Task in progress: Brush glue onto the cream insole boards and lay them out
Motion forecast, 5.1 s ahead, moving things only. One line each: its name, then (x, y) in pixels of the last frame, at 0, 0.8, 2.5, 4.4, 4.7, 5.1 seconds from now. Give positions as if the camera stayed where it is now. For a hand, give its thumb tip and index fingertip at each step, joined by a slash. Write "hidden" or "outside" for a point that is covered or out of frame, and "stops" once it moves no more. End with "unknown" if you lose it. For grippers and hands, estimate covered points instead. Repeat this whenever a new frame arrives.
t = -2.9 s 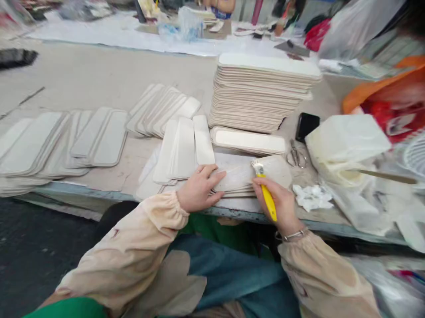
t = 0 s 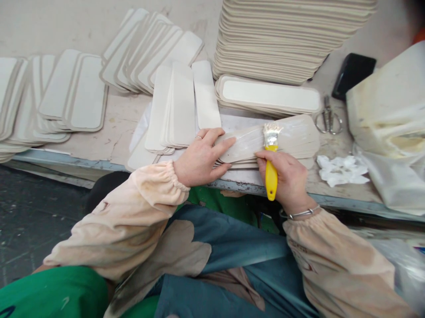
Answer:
yellow-handled glue brush: (271, 163) (272, 162) hidden hidden hidden (286, 165)
left hand: (229, 165)/(237, 141) (230, 167)/(238, 143) (237, 176)/(234, 130) unknown

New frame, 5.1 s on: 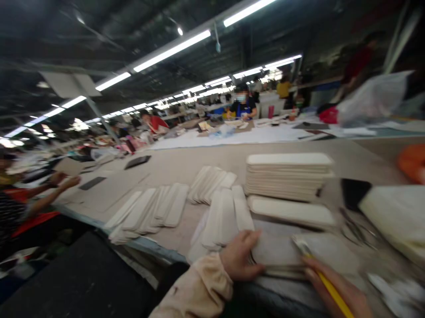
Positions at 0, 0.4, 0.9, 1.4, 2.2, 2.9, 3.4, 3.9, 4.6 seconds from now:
yellow-handled glue brush: (325, 281) outside (353, 271) (423, 281) (343, 275) (322, 297) (343, 293) (367, 288) (302, 258)
left hand: (266, 277)/(263, 232) (262, 263)/(262, 229) (262, 261)/(262, 230) (261, 260)/(261, 230) (260, 259)/(261, 230) (258, 258)/(260, 228) (264, 277)/(260, 229) (260, 272)/(257, 229) (258, 263)/(255, 224)
right hand: (309, 278)/(302, 262) (408, 264)/(380, 255) (332, 255)/(324, 258) (390, 259)/(377, 256) (329, 263)/(323, 256) (308, 279)/(302, 271) unknown

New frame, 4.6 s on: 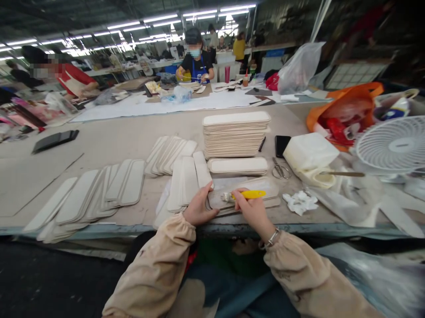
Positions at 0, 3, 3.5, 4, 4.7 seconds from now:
yellow-handled glue brush: (246, 195) hidden (314, 185) (302, 185) (292, 187)
thin cream insole strip: hidden (194, 158) (253, 170) (253, 190) (245, 194)
left hand: (217, 210)/(213, 181) (200, 167)/(196, 160) (225, 183)/(215, 179) (219, 196)/(215, 199) (214, 205)/(204, 192)

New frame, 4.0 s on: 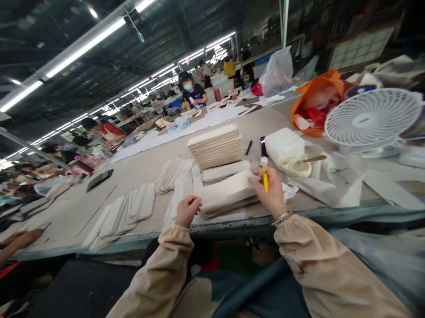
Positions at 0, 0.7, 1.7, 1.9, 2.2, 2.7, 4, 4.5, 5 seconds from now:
yellow-handled glue brush: (265, 177) (262, 180) (249, 183) (233, 196) (236, 197) (261, 180) (267, 179) (267, 177) (271, 178)
thin cream insole strip: (227, 189) (226, 194) (223, 196) (223, 196) (222, 196) (224, 192) (227, 198) (225, 194) (229, 199)
left hand: (201, 198)/(200, 202) (203, 207)/(197, 199) (205, 205)/(201, 200) (205, 204)/(200, 199) (206, 203)/(199, 199) (202, 201)/(197, 200) (207, 213)/(204, 203) (204, 211)/(201, 203) (218, 218)/(220, 217)
right hand: (250, 179)/(259, 174) (247, 180)/(257, 176) (246, 188)/(244, 180) (229, 199)/(228, 192) (231, 202)/(231, 195) (252, 183)/(256, 178) (256, 179)/(262, 176) (252, 179)/(262, 175) (253, 177)/(266, 175)

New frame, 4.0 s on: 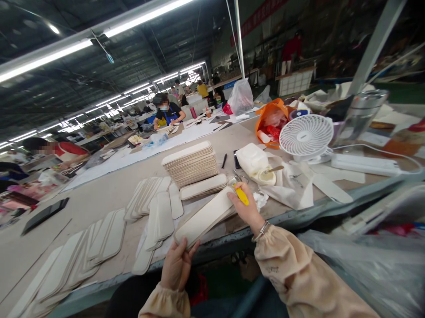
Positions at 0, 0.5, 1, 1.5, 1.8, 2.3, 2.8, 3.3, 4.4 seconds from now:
yellow-handled glue brush: (240, 193) (240, 191) (243, 192) (238, 197) (238, 198) (245, 191) (244, 190) (232, 180) (238, 171)
beige rounded insole board: (206, 218) (202, 215) (207, 219) (214, 215) (218, 216) (222, 220) (221, 221) (203, 206) (212, 181)
thin cream insole strip: (206, 216) (204, 213) (208, 217) (215, 213) (219, 214) (223, 218) (223, 220) (205, 204) (212, 180)
left hand: (186, 237)/(183, 226) (182, 236)/(178, 227) (197, 242)/(200, 239) (206, 243)/(208, 234) (210, 236)/(213, 230) (213, 242)/(216, 238) (210, 241)/(215, 237) (183, 211)/(182, 205) (174, 196)/(173, 190)
right hand: (231, 194)/(236, 190) (227, 194)/(236, 189) (228, 193)/(239, 189) (220, 200)/(231, 194) (222, 198)/(234, 193) (230, 190)/(243, 188) (228, 190)/(240, 187) (221, 181)/(230, 177) (227, 172)/(237, 167)

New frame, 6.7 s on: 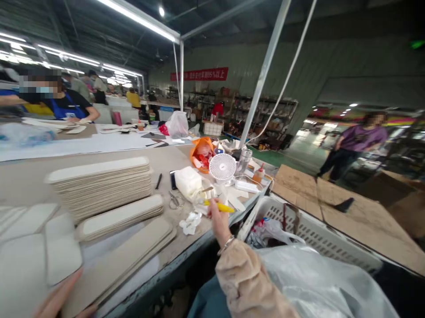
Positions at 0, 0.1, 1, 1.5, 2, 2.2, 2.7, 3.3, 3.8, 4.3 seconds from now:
yellow-handled glue brush: (218, 206) (232, 200) (213, 192) (211, 196) (128, 255) (112, 265) (167, 225) (113, 269) (174, 222) (134, 247)
right hand: (213, 200)/(209, 203) (222, 194)/(219, 199) (209, 187)/(210, 201) (203, 196)/(206, 197) (121, 251)/(124, 255) (101, 263)/(105, 271) (159, 221)/(162, 229) (101, 267)/(105, 283) (164, 219)/(169, 230) (126, 244)/(129, 251)

